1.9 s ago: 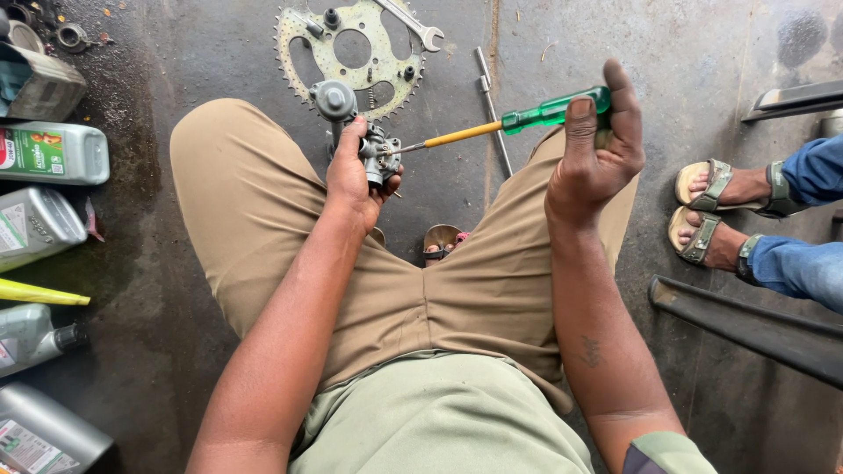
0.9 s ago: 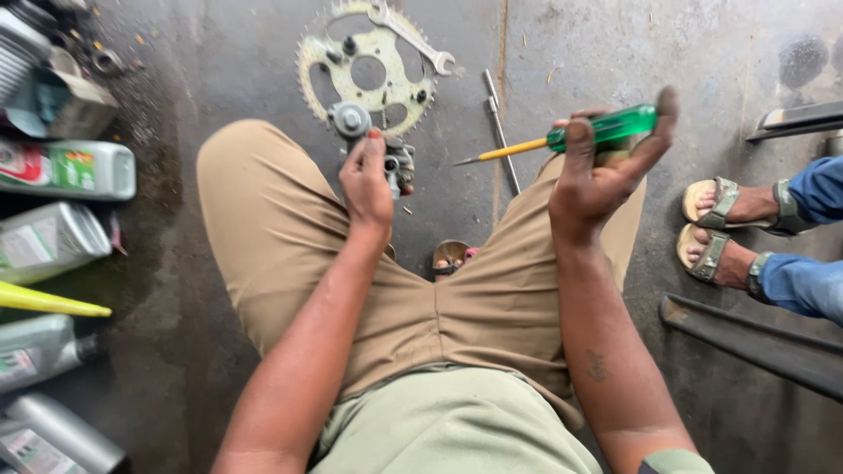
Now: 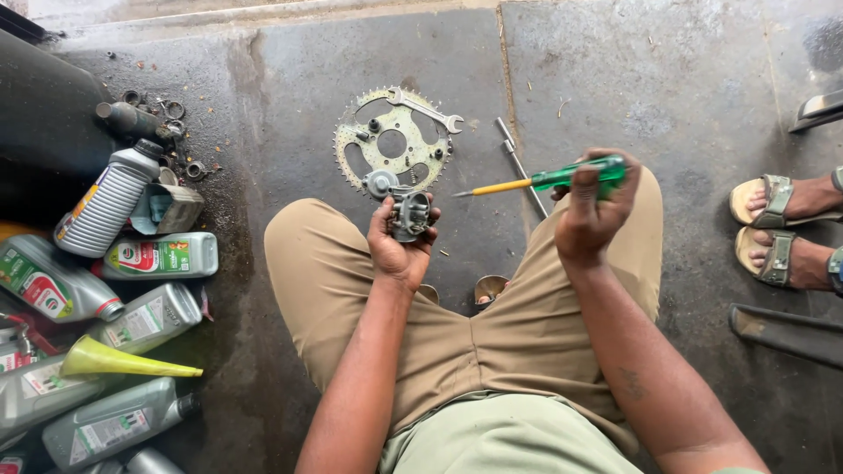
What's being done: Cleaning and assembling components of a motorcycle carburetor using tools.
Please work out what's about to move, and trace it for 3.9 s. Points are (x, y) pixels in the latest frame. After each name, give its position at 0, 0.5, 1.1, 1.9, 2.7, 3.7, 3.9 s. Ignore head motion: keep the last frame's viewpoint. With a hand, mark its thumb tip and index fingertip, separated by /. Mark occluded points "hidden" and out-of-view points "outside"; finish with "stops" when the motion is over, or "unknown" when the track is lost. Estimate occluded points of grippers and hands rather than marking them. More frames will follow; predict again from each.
grey metal carburetor body: (410, 216) (403, 214) (400, 213) (429, 225) (426, 238) stops
green-handled screwdriver with yellow shaft: (535, 182) (541, 177) (528, 188) (495, 214) (494, 86) (425, 133) (427, 136)
left hand: (386, 197)/(409, 190) (369, 198)/(405, 191) (370, 200)/(406, 192) (423, 202)/(426, 208) (418, 213)/(422, 217) (412, 219)/(416, 225) (413, 218)/(417, 223)
right hand: (579, 170)/(590, 157) (601, 161)/(620, 147) (557, 169)/(586, 154) (499, 190)/(514, 185) (499, 127)/(497, 122) (458, 155)/(453, 138) (461, 163)/(447, 136)

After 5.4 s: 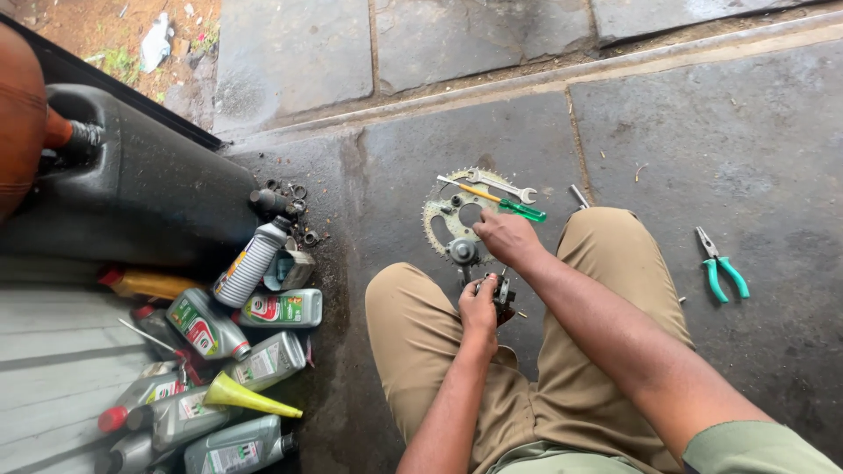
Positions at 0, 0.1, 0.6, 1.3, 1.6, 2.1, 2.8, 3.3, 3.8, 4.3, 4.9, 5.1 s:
grey metal carburetor body: (499, 292) (497, 291) (509, 285) (561, 287) (549, 297) (517, 289) (502, 281) stops
small black and metal plunger fitting: hidden hidden (547, 224) (561, 225) (566, 225) (576, 225) hidden hidden (545, 258) (517, 279) hidden hidden
left hand: (490, 275)/(496, 280) (484, 274)/(494, 279) (501, 273)/(503, 262) (576, 306)/(547, 256) (524, 289)/(536, 276) (543, 299)/(520, 269) (532, 291)/(479, 259) (528, 290)/(480, 258) (535, 292)/(477, 258) (525, 291)/(469, 259) stops
right hand: (491, 233)/(483, 231) (491, 231)/(487, 232) (555, 225)/(546, 222) (582, 233)/(576, 230) (565, 232)/(556, 228) (586, 221)/(578, 217) (518, 302)/(512, 286) (519, 306)/(510, 290) (552, 257)/(548, 248) (525, 283)/(523, 265) (519, 304)/(508, 289) (514, 307)/(505, 285)

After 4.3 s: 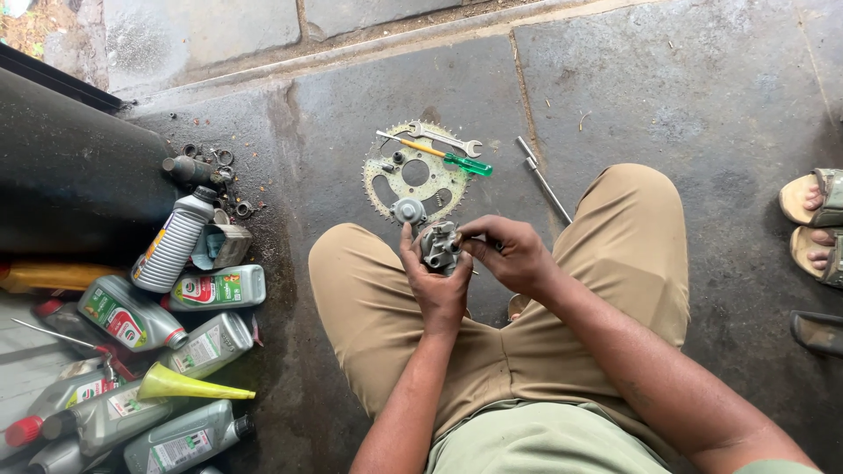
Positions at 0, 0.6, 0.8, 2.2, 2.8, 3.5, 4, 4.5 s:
grey metal carburetor body: (439, 246) (442, 244) (442, 245) (453, 245) stops
small black and metal plunger fitting: (458, 241) hidden hidden (493, 198) (462, 236) (456, 245) hidden hidden
left hand: (469, 252)/(409, 222) (466, 250)/(413, 220) (466, 254)/(410, 221) (471, 247)/(446, 235) (477, 248)/(434, 229) (476, 248)/(449, 232) (471, 257)/(411, 221) (475, 249)/(410, 222)
right hand: (467, 245)/(464, 226) (463, 266)/(450, 252) (458, 270)/(447, 248) (501, 199)/(491, 187) (471, 242)/(463, 224) (474, 252)/(460, 237) (469, 258)/(460, 245) (465, 252)/(470, 246)

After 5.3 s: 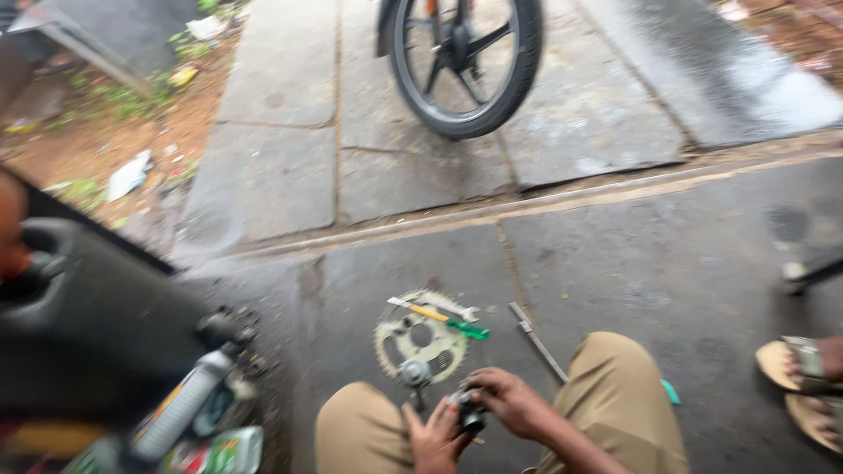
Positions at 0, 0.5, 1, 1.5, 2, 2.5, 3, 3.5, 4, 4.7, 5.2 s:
left hand: (447, 416)/(420, 412) (440, 391)/(451, 380) (427, 382)/(444, 384) (439, 385)/(449, 390) (439, 385)/(449, 391) (443, 387)/(450, 392) (446, 387)/(452, 392) (441, 386)/(447, 388) stops
right hand: (474, 398)/(470, 389) (471, 413)/(460, 399) (467, 414)/(459, 395) (467, 413)/(460, 397) (466, 411)/(463, 399) (464, 410)/(470, 405) (465, 404)/(477, 406) (463, 387)/(478, 410) (463, 385)/(481, 416) (460, 404)/(472, 398) (465, 415)/(456, 389)

